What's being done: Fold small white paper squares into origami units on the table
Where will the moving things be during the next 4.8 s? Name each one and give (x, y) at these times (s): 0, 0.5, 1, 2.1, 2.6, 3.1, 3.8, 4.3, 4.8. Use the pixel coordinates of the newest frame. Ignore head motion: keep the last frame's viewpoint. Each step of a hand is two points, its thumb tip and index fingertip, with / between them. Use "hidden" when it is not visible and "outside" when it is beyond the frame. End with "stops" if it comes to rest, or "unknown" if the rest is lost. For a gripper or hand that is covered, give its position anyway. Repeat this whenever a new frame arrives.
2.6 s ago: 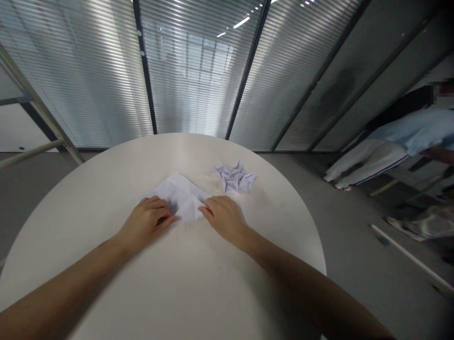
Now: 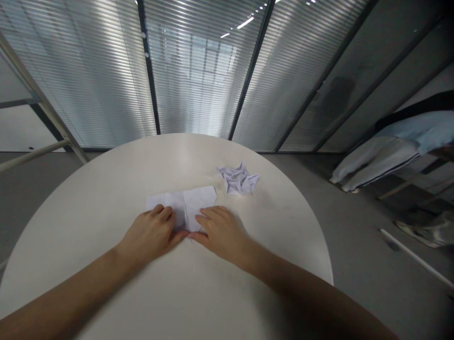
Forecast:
white sheet of origami paper: (184, 209) (190, 214) (193, 218) (193, 218) (193, 218) (193, 219) (191, 210) stops
left hand: (184, 229)/(173, 226) (185, 226)/(182, 220) (183, 220)/(185, 202) (180, 225)/(176, 224) (179, 224)/(183, 220) (176, 216)/(175, 205) (166, 200)/(153, 169) (163, 214)/(169, 216) (168, 210)/(172, 199)
right hand: (191, 236)/(195, 219) (199, 219)/(206, 215) (203, 213)/(202, 194) (204, 229)/(207, 226) (213, 226)/(207, 223) (216, 219)/(213, 198) (222, 203)/(217, 205) (224, 216)/(216, 219) (214, 214)/(213, 207)

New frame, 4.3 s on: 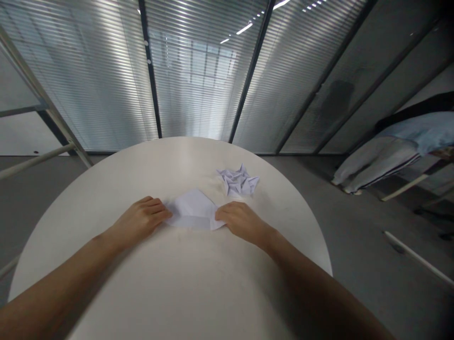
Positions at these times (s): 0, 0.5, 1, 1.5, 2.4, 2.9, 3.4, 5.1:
white sheet of origami paper: (194, 211) (194, 209) (194, 209) (195, 208) (200, 188) (200, 206) (210, 200) (195, 214)
left hand: (165, 214)/(171, 217) (169, 211)/(174, 200) (171, 221)/(189, 218) (178, 221)/(178, 217) (199, 195)/(193, 202) (204, 205)/(198, 210) (206, 210)/(199, 214) (171, 211)/(185, 212)
right hand: (224, 217)/(217, 220) (215, 214)/(213, 208) (213, 224)/(199, 218) (225, 224)/(219, 225) (210, 208)/(212, 193) (193, 223)/(201, 202) (203, 210)/(207, 196) (218, 215)/(208, 216)

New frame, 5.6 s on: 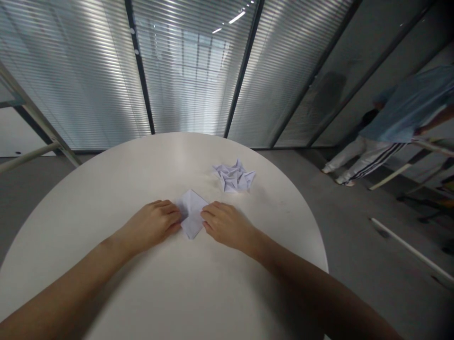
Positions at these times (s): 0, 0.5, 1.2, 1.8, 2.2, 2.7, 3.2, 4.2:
white sheet of origami paper: (192, 213) (191, 213) (190, 210) (191, 214) (192, 211) (192, 211) (197, 228) (197, 230)
right hand: (205, 223)/(202, 221) (209, 227)/(192, 206) (205, 222)/(194, 219) (204, 221)/(196, 220) (214, 226)/(199, 220) (205, 211)/(202, 199) (196, 223)/(197, 202) (207, 223)/(199, 218)

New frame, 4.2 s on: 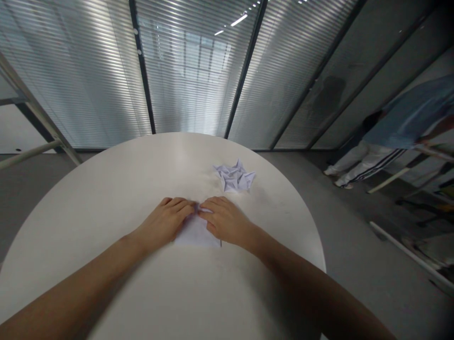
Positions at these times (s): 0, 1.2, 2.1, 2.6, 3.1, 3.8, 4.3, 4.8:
white sheet of origami paper: (196, 229) (199, 221) (198, 220) (198, 221) (199, 222) (198, 219) (197, 219) (196, 214)
left hand: (186, 216)/(194, 214) (190, 240)/(193, 230) (182, 213)/(171, 218) (177, 215)/(195, 209) (184, 217)/(196, 216) (183, 214)/(186, 211) (183, 215)/(186, 197) (182, 208)/(184, 200)
right hand: (207, 222)/(199, 217) (211, 227)/(203, 215) (211, 211)/(218, 214) (213, 212)/(214, 204) (207, 215)/(204, 205) (210, 214)/(214, 206) (212, 213)/(213, 209) (210, 208)/(211, 208)

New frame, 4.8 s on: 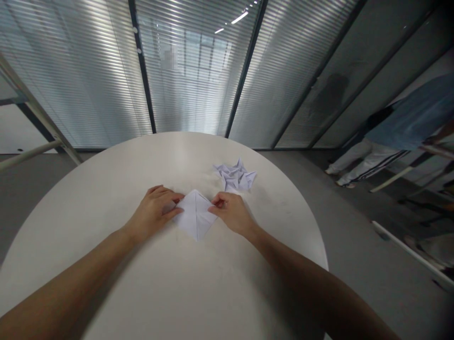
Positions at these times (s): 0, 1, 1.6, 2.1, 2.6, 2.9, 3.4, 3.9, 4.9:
white sheet of origami paper: (196, 214) (194, 209) (194, 219) (194, 219) (194, 218) (199, 218) (204, 201) (200, 210) (195, 212)
left hand: (182, 208)/(184, 200) (181, 210)/(183, 195) (170, 211)/(176, 216) (184, 220)/(182, 223) (196, 231)/(183, 226) (198, 233)/(193, 218) (187, 212)/(189, 203) (202, 229)/(196, 214) (196, 222)/(188, 209)
right hand: (210, 208)/(211, 208) (210, 209)/(206, 195) (214, 210)/(208, 214) (201, 221)/(193, 215) (199, 228)/(201, 218) (199, 230)/(197, 205) (205, 208)/(209, 207) (195, 216)/(200, 209) (196, 216)/(201, 202)

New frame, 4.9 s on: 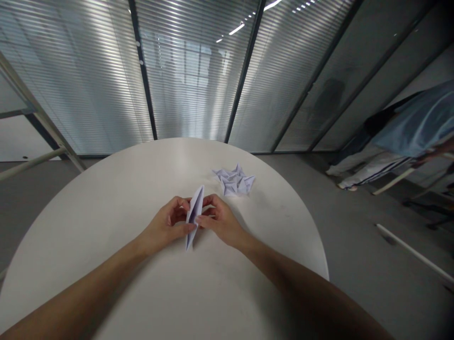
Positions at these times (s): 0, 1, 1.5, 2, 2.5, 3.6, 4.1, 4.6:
white sheet of origami paper: (194, 216) (197, 224) (196, 224) (198, 224) (199, 227) (197, 224) (196, 212) (195, 219)
left hand: (196, 225)/(188, 213) (185, 233)/(192, 227) (187, 227)/(181, 230) (190, 218)/(179, 223) (184, 221)/(202, 213) (189, 221)/(193, 210) (183, 218)/(189, 220) (190, 224)/(185, 225)
right hand: (195, 219)/(200, 206) (215, 226)/(203, 225) (204, 226)/(207, 225) (204, 217)/(212, 217) (210, 219)/(214, 216) (209, 221)/(206, 218) (209, 213)/(205, 218) (205, 220)/(209, 224)

